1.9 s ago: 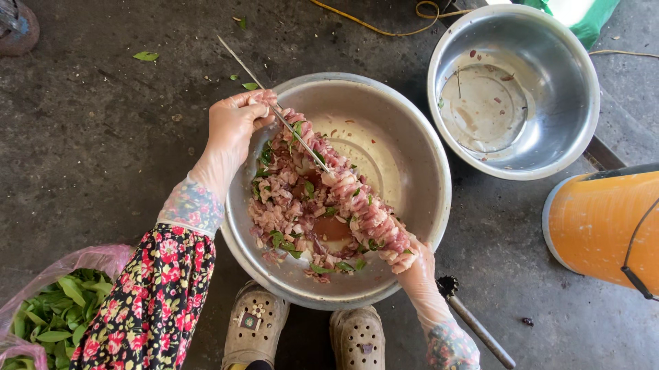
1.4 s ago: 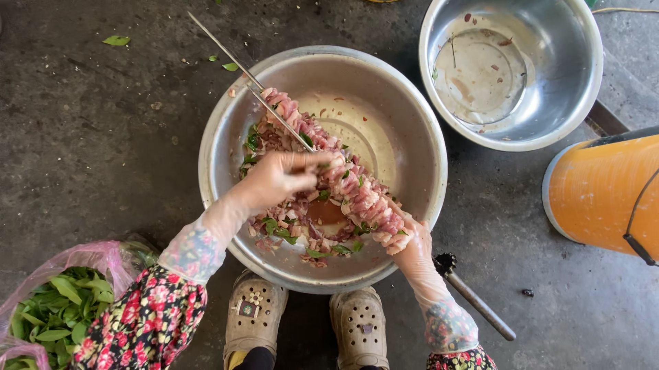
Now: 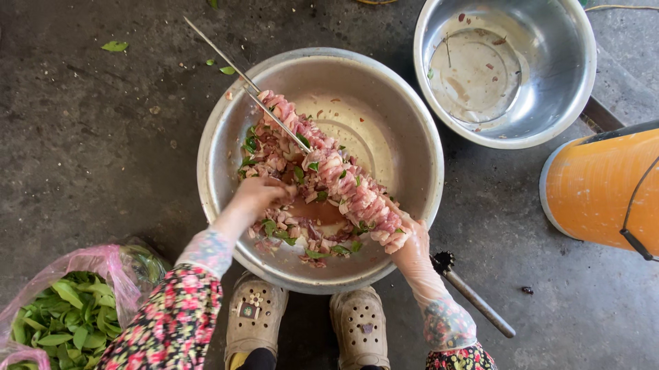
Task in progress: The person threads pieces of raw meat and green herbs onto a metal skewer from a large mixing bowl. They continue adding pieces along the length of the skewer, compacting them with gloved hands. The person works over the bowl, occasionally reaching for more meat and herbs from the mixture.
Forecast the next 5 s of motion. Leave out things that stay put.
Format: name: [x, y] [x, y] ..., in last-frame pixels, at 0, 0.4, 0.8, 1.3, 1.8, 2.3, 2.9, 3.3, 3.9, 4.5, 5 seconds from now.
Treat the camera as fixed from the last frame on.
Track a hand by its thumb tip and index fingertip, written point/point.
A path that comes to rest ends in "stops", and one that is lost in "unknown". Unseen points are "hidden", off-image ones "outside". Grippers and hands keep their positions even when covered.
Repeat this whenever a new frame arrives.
piece of raw meat: [285, 192] [264, 132] [244, 77] [256, 87] hidden hidden hidden hidden hidden hidden hidden
strip of raw meat: hidden hidden hidden hidden hidden hidden hidden hidden hidden [251, 95] [236, 81]
left hand: [285, 194]/[290, 193] [263, 127]/[270, 130] [241, 73]/[258, 85] [250, 83]/[257, 81] [284, 224]/[286, 194] [304, 208]/[306, 200] [271, 179]/[276, 171] [261, 190]/[263, 190] [262, 196]/[260, 195] [248, 95]/[251, 87] [240, 90]/[244, 78]
right hand: [375, 233]/[382, 199] [378, 229]/[383, 198] [382, 228]/[383, 200] [379, 231]/[384, 200] [381, 231]/[384, 202] [381, 227]/[384, 198] [383, 225]/[384, 198] [383, 227]/[384, 198] stops

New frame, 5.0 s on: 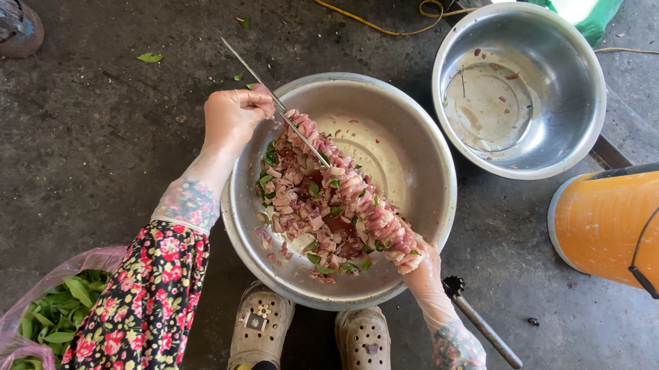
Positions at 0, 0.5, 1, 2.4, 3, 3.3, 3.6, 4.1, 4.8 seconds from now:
strip of raw meat: [263, 102] [268, 116] [289, 118] [277, 141] [276, 123] [280, 113] [270, 115] [273, 113] [299, 130]
left hand: [265, 111]/[269, 99] [270, 103]/[272, 103] [291, 121]/[298, 115] [275, 150]/[281, 131] [272, 128]/[276, 108] [276, 103]/[277, 101] [268, 107]/[272, 100] [269, 108]/[273, 100] [296, 136]/[306, 127]

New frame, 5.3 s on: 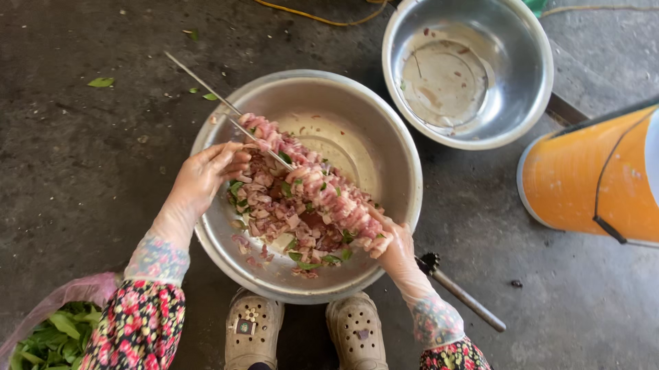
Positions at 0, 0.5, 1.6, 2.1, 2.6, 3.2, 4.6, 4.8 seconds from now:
strip of raw meat: [239, 158] [234, 123] hidden hidden hidden hidden hidden hidden
piece of raw meat: hidden hidden hidden hidden hidden [246, 165] [233, 131] [235, 132]
left hand: [230, 150]/[242, 148] [223, 108]/[234, 112] [281, 229]/[290, 223] [249, 210]/[260, 210] [247, 214]/[247, 213] [243, 171]/[252, 161] [229, 121]/[235, 111] [235, 126]/[243, 115]

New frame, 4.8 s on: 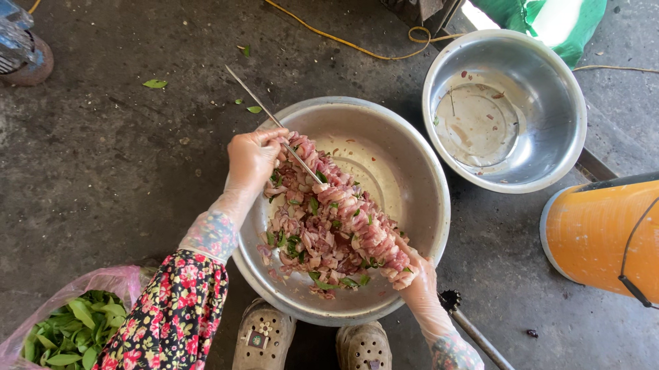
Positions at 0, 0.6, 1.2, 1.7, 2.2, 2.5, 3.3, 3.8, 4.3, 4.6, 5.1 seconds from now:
piece of raw meat: [281, 146] [281, 164] [284, 135] hidden hidden hidden hidden hidden hidden hidden hidden
piece of raw meat with green leaf: hidden hidden hidden hidden hidden [287, 211] [279, 174] [278, 123] [282, 136] [302, 156] hidden
left hand: [283, 140]/[291, 130] [278, 164]/[282, 157] [276, 130]/[282, 123] [285, 203]/[294, 197] [299, 214]/[284, 203] [295, 216]/[298, 211] [278, 172]/[280, 162] [280, 129]/[278, 115] [277, 136]/[284, 128] [298, 159]/[305, 156] [308, 221]/[305, 193]

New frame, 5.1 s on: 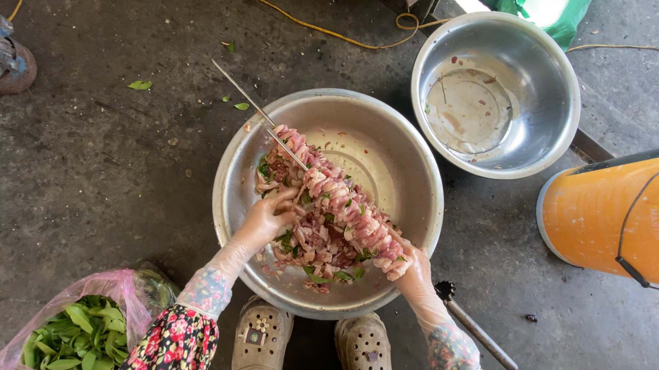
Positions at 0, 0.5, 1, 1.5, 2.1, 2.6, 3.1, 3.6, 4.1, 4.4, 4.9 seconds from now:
piece of raw meat: [292, 203] [268, 152] [265, 131] [263, 126] [306, 175] hidden hidden hidden hidden hidden hidden
left hand: [299, 216]/[296, 188] [260, 146]/[271, 147] [255, 120]/[265, 121] [253, 112]/[266, 119] [299, 175]/[306, 171] [255, 252]/[255, 249] [259, 137]/[265, 131] [261, 125]/[272, 118] [270, 191]/[275, 187] [280, 206]/[286, 203] [289, 210]/[290, 206]

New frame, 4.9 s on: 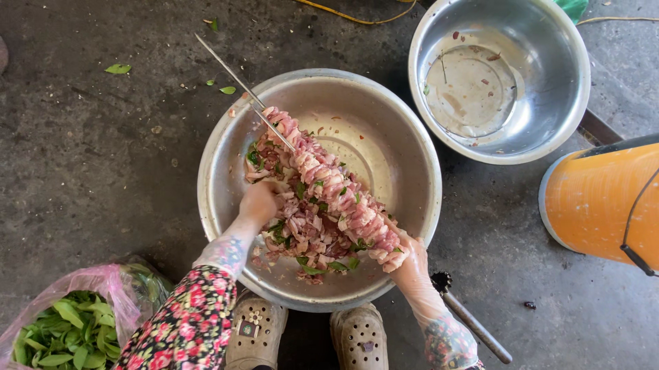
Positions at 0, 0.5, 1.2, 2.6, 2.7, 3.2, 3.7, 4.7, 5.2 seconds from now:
piece of raw meat: [280, 191] [256, 114] [276, 123] hidden hidden hidden hidden hidden hidden
piece of raw meat: hidden hidden hidden hidden hidden hidden [295, 208] [254, 104] [256, 109]
left hand: [284, 196]/[285, 191] [252, 108]/[258, 108] [268, 124]/[276, 119] [276, 217]/[268, 214] [319, 238]/[310, 230] [310, 251]/[320, 245] [296, 211]/[303, 201] [251, 100]/[251, 98] [247, 92]/[259, 107]

